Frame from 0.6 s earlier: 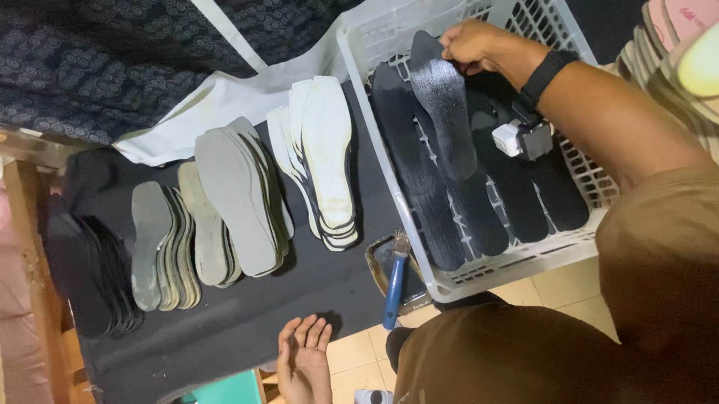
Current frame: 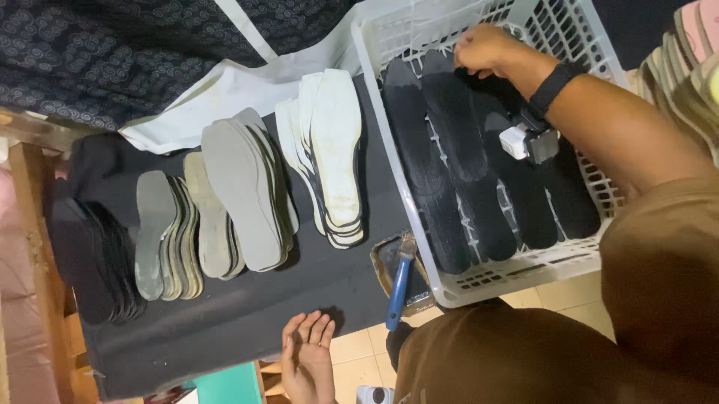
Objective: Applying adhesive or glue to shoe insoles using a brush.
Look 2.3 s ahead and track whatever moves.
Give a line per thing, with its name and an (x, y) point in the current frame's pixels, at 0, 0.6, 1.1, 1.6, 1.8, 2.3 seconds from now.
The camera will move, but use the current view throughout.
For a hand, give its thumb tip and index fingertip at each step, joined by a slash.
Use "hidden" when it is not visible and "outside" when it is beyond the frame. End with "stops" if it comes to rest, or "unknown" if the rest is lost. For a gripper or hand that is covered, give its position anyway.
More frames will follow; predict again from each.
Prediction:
left hand: (288, 337)/(301, 316) (265, 360)/(281, 338) (233, 400)/(245, 379) outside/(221, 391) outside outside
right hand: (458, 56)/(455, 60) (514, 93)/(510, 81) unknown

